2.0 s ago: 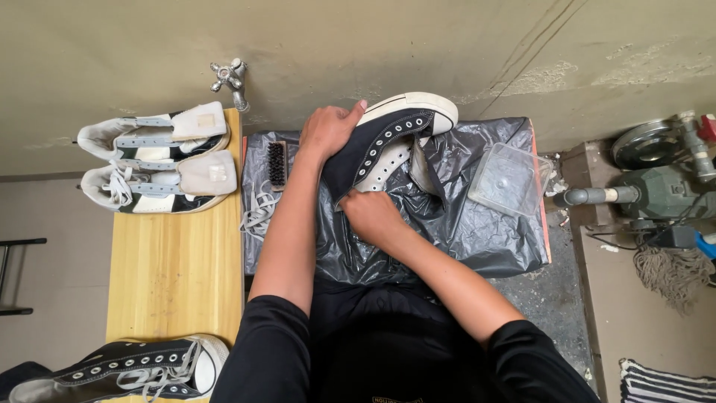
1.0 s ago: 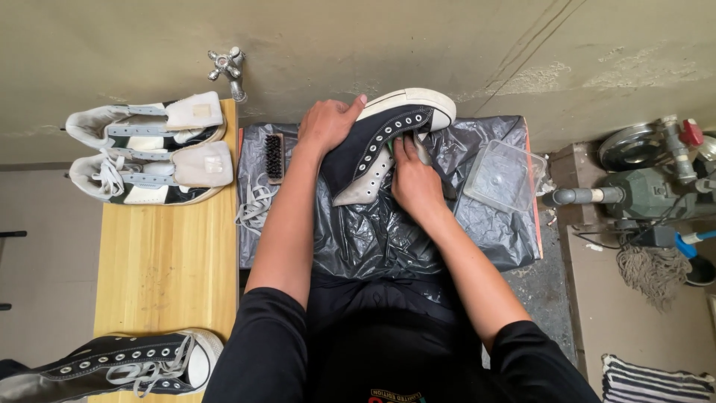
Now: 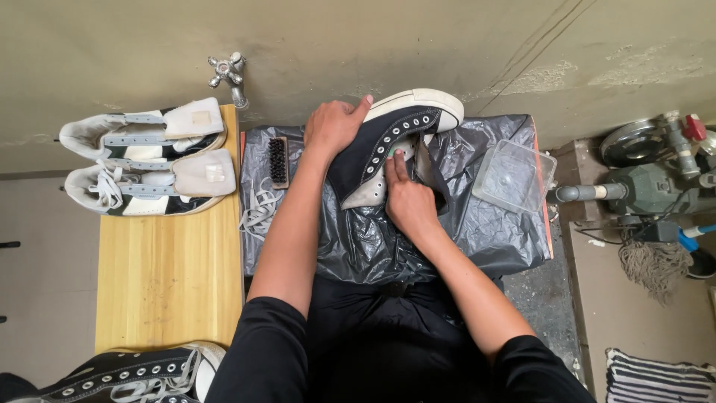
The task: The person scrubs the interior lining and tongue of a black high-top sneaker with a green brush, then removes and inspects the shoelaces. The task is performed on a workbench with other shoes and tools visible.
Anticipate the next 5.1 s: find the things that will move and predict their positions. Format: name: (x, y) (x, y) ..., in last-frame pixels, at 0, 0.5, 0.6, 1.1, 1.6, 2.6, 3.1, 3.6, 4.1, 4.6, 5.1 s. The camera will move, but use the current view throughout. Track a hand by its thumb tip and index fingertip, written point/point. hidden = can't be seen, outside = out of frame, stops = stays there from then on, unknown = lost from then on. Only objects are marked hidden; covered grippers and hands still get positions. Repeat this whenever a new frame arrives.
green brush: (395, 156) (382, 178) (404, 149) (367, 197) (411, 145) (402, 149) (360, 207) (394, 158) (367, 195) (394, 160) (370, 194)
right hand: (399, 197)/(390, 161) (398, 207)/(381, 183) (415, 188)/(406, 154) (392, 233)/(370, 202) (417, 177)/(410, 143) (407, 183)/(400, 149) (384, 233)/(361, 211) (393, 190)/(390, 163) (376, 209)/(363, 205) (405, 199)/(391, 165) (391, 218)/(368, 196)

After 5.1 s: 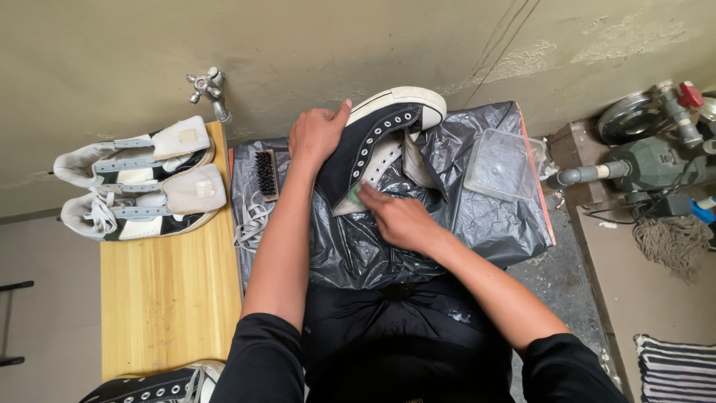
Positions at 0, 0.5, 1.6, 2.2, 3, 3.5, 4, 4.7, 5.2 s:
green brush: (357, 194) (370, 178) (353, 209) (362, 186) (379, 158) (374, 172) (376, 167) (386, 142) (351, 202)
right hand: (380, 216)/(355, 196) (392, 211)/(371, 184) (380, 238)/(356, 215) (372, 210)/(355, 184) (394, 195)/(380, 165) (391, 200)/(372, 176) (397, 206)/(378, 175) (402, 179)/(390, 147) (355, 214)/(353, 215)

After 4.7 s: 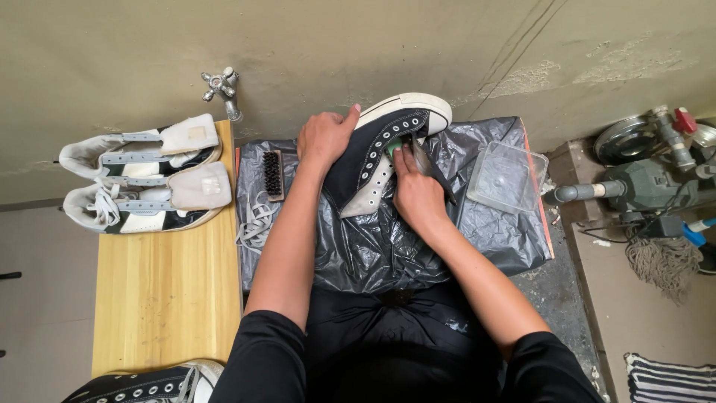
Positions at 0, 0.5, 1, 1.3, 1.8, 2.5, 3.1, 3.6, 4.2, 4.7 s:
green brush: (395, 148) (356, 205) (391, 154) (354, 209) (392, 148) (382, 176) (359, 204) (393, 145) (360, 193) (363, 196)
right hand: (409, 185)/(398, 152) (360, 217)/(357, 218) (402, 191)/(389, 159) (373, 233)/(353, 214) (411, 182)/(395, 153) (403, 206)/(382, 182) (385, 236)/(360, 211) (396, 185)/(391, 154) (360, 203)/(358, 208) (367, 208)/(365, 213)

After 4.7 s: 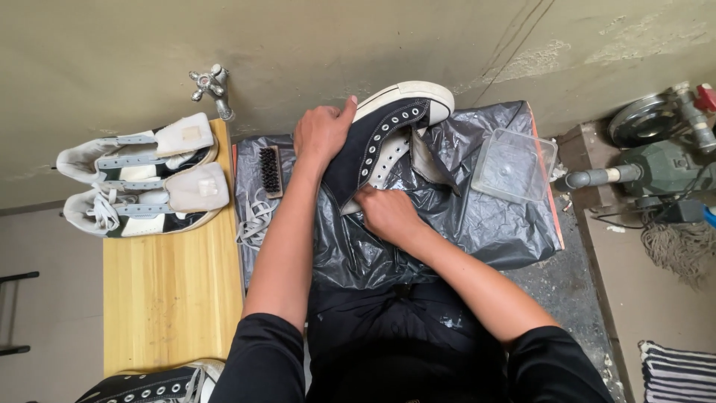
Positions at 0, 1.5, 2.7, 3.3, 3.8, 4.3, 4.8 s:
green brush: (362, 194) (390, 145) (362, 194) (361, 191) (389, 159) (359, 202) (382, 156)
right hand: (366, 205)/(365, 210) (401, 184)/(384, 155) (384, 219)/(362, 202) (374, 215)/(355, 206) (408, 201)/(387, 173) (382, 237)/(360, 215) (392, 191)/(376, 163)

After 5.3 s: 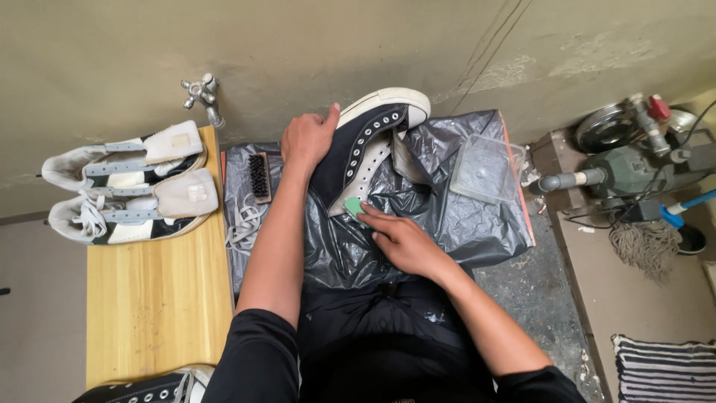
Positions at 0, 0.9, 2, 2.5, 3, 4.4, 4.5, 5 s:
black high-top sneaker without laces: (365, 144) (368, 151) (371, 160) (360, 158) (364, 164) (354, 176) stops
green brush: (355, 207) (492, 160) (385, 136) (352, 138) (350, 141) (339, 209) (338, 199) (342, 164)
left hand: (335, 105)/(326, 139) (348, 145)/(334, 135) (347, 175)/(347, 193) (410, 237)/(329, 193) (372, 237)/(328, 189) (356, 238)/(317, 199) stops
right hand: (379, 239)/(356, 217) (492, 185)/(486, 174) (407, 171)/(382, 141) (379, 159)/(357, 140) (364, 150)/(361, 137) (342, 204)/(335, 176) (344, 192)/(338, 167) (345, 160)/(346, 133)

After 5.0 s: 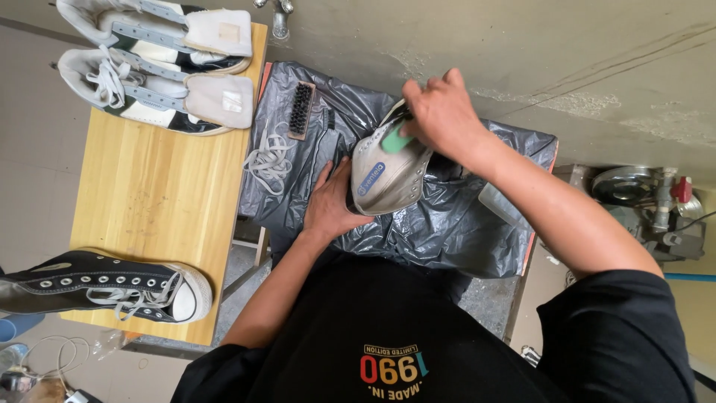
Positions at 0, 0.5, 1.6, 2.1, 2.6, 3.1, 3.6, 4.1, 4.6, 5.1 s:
green brush: (396, 139) (378, 162) (389, 175) (417, 135) (370, 179) (406, 120) (377, 191) (415, 131) (402, 150) (370, 179)
right hand: (400, 135)/(416, 111) (383, 157)/(397, 121) (393, 166)/(398, 136) (425, 106)/(425, 106) (379, 172)/(389, 162) (421, 116)/(426, 97) (381, 187)/(387, 172) (424, 109)/(425, 98) (413, 141)/(419, 125) (379, 169)/(392, 153)

